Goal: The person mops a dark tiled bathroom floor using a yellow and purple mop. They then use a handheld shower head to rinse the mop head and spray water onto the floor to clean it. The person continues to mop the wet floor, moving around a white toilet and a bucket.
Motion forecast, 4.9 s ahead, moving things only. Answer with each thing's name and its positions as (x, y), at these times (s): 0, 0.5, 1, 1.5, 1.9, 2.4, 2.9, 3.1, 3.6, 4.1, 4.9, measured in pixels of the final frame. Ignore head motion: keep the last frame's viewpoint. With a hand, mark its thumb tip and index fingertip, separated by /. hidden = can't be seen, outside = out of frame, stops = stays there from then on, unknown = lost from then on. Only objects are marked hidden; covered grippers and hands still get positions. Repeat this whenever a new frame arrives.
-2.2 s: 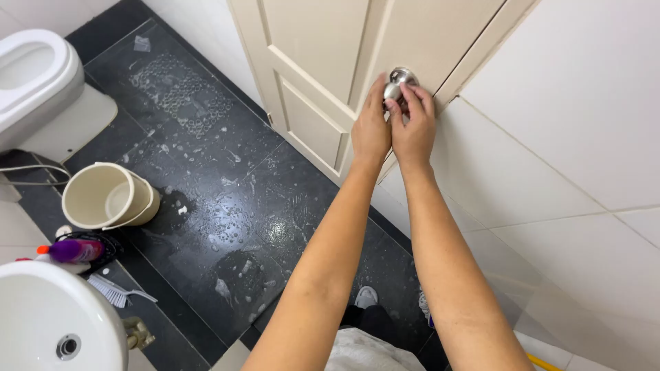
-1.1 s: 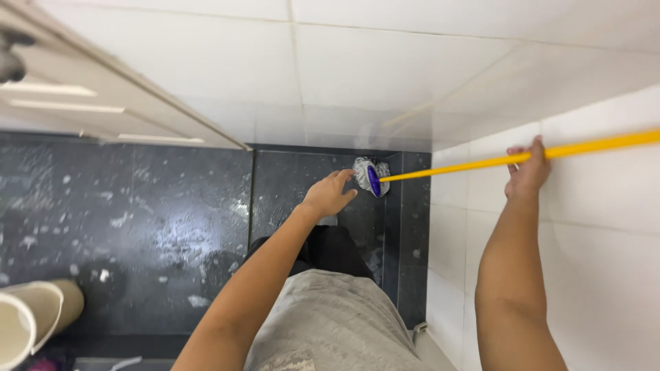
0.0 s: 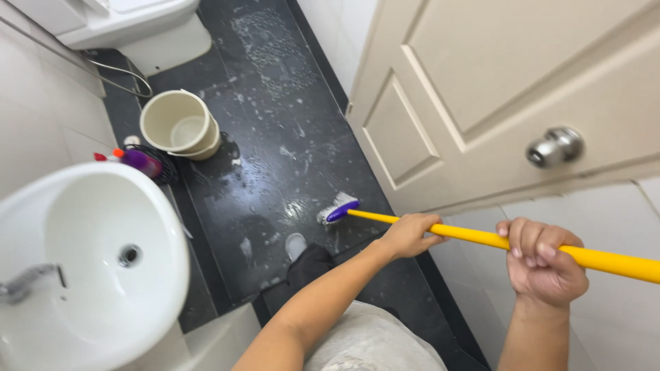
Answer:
yellow and purple string mop: (397, 221) (299, 144) (283, 43) outside outside outside outside outside outside outside (206, 80)
left hand: (447, 240)/(441, 230) (343, 153)/(330, 165) (322, 64)/(323, 65) outside outside outside outside outside outside outside (178, 34)/(188, 35)
right hand: (554, 256)/(548, 273) (422, 159)/(415, 168) outside/(422, 13) outside outside outside outside outside outside outside outside

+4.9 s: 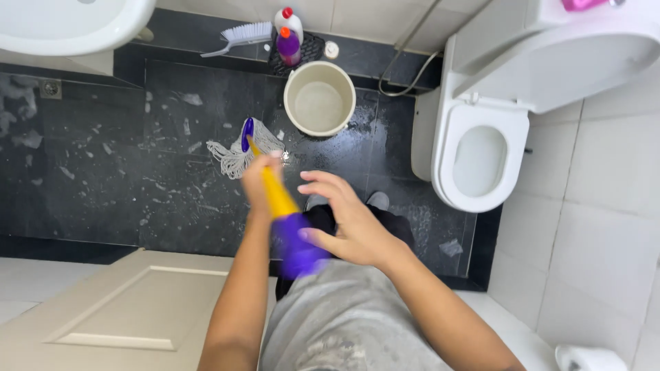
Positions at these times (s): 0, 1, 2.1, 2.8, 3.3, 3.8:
yellow and purple string mop: (260, 159) (227, 187) (251, 171) (380, 208) (423, 207) (305, 184)
cream plastic bucket: (320, 99) (331, 104) (394, 124) stops
left hand: (277, 160)/(276, 169) (190, 262)/(191, 258) (268, 180)/(263, 179) (436, 233)/(423, 229) (460, 231)/(458, 228) (338, 196)/(327, 191)
right hand: (313, 229)/(316, 198) (360, 126)/(363, 130) (329, 228)/(320, 178) outside/(630, 314) (655, 287)/(650, 283) (372, 230)/(372, 220)

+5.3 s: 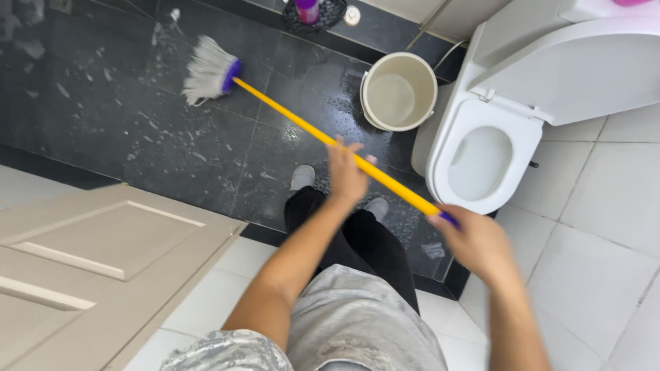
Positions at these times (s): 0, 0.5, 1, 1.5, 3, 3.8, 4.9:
yellow and purple string mop: (320, 135) (393, 137) (237, 79) (246, 94) (292, 95) (284, 105) (297, 119)
metal handheld sprayer with hose: outside outside outside outside (335, 52) (343, 59) (354, 69)
left hand: (374, 158)/(358, 144) (440, 183)/(434, 177) (292, 118)/(275, 114) (278, 113)/(270, 121) (339, 99)/(323, 98) (347, 101)/(327, 105) (356, 119)/(343, 142)
right hand: (433, 218)/(439, 210) (551, 268)/(561, 254) (297, 155)/(310, 146) (493, 9)/(501, 6) (343, 92)/(333, 56) (348, 80)/(355, 75) (354, 73)/(367, 76)

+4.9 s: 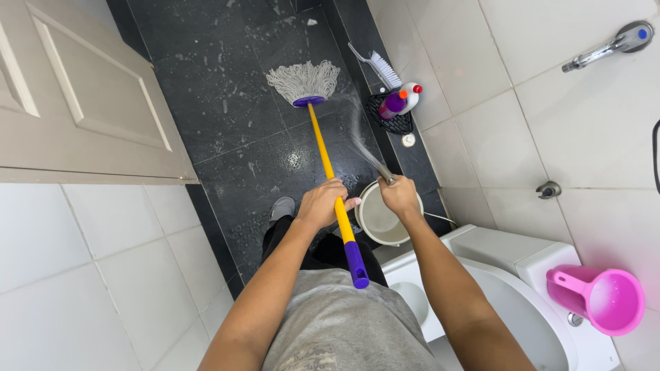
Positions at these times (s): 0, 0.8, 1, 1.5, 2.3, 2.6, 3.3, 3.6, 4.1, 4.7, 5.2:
yellow and purple string mop: (327, 165) (323, 165) (320, 162) (320, 163) (301, 151) (288, 131) (322, 175) stops
metal handheld sprayer with hose: (387, 176) (341, 173) (336, 174) (337, 167) (387, 185) (381, 193) (378, 178) (375, 176) (370, 176) (359, 173) (357, 173)
left hand: (359, 203)/(338, 206) (362, 212)/(341, 212) (360, 213)/(341, 214) (359, 211)/(341, 211) (317, 164)/(314, 169) (291, 139)/(293, 137) (348, 195)/(336, 203) (357, 208)/(346, 214) stops
right hand: (382, 177)/(387, 185) (341, 177)/(346, 182) (336, 178)/(341, 184) (332, 167)/(337, 171) (381, 189)/(388, 195) (375, 197)/(380, 204) (371, 181)/(374, 178) (370, 180)/(375, 184) (364, 178)/(369, 183) (354, 178)/(360, 178) (353, 176)/(358, 180)

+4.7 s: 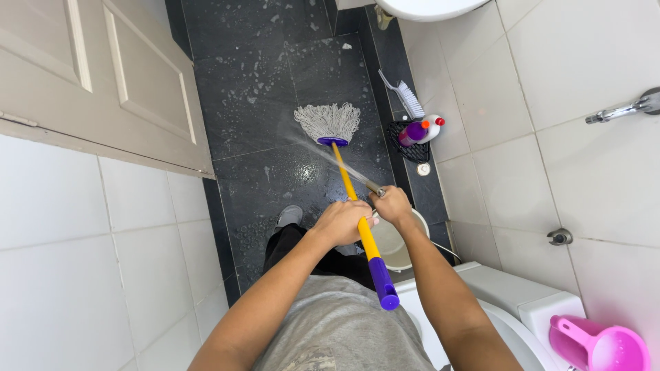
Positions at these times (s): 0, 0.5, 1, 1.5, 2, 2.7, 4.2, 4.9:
yellow and purple string mop: (348, 185) (347, 185) (348, 184) (348, 183) (350, 184) (353, 186) (338, 203) (335, 202)
metal handheld sprayer with hose: (376, 190) (375, 189) (374, 183) (384, 175) (399, 179) (409, 214) hidden hidden
left hand: (377, 221)/(362, 224) (377, 221)/(365, 223) (377, 220)/(362, 223) (377, 218)/(361, 222) (378, 218)/(362, 222) (377, 217)/(362, 219) (363, 243)/(353, 243) (361, 236)/(353, 235)
right hand: (371, 194)/(376, 195) (370, 192)/(374, 196) (365, 188)/(374, 193) (374, 178)/(379, 185) (392, 179)/(395, 188) (406, 220)/(407, 226) (348, 265)/(350, 258) (315, 260)/(311, 240)

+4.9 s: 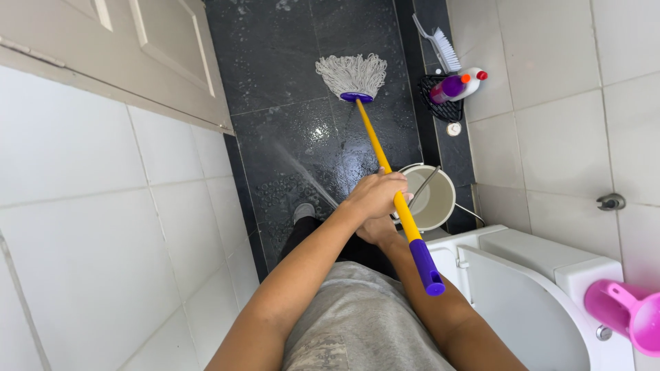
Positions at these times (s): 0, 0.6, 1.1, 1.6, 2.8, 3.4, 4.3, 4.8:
yellow and purple string mop: (383, 161) (383, 157) (415, 112) (496, 61) (445, 174) (438, 188) (425, 187) (426, 191)
metal handheld sprayer with hose: hidden hidden (426, 206) (442, 210) (373, 240) (351, 244) (353, 232) (371, 221)
left hand: (411, 197)/(400, 195) (413, 193)/(404, 192) (432, 127)/(441, 119) (532, 79)/(514, 80) (441, 201)/(434, 182) (432, 220)/(429, 198) (419, 221)/(417, 199) (420, 224)/(417, 203)
right hand: (352, 220)/(348, 200) (355, 199)/(361, 176) (428, 209)/(427, 212) (440, 204)/(436, 208) (396, 225)/(374, 223) (378, 238)/(357, 226) (380, 223)/(357, 215) (396, 212)/(372, 205)

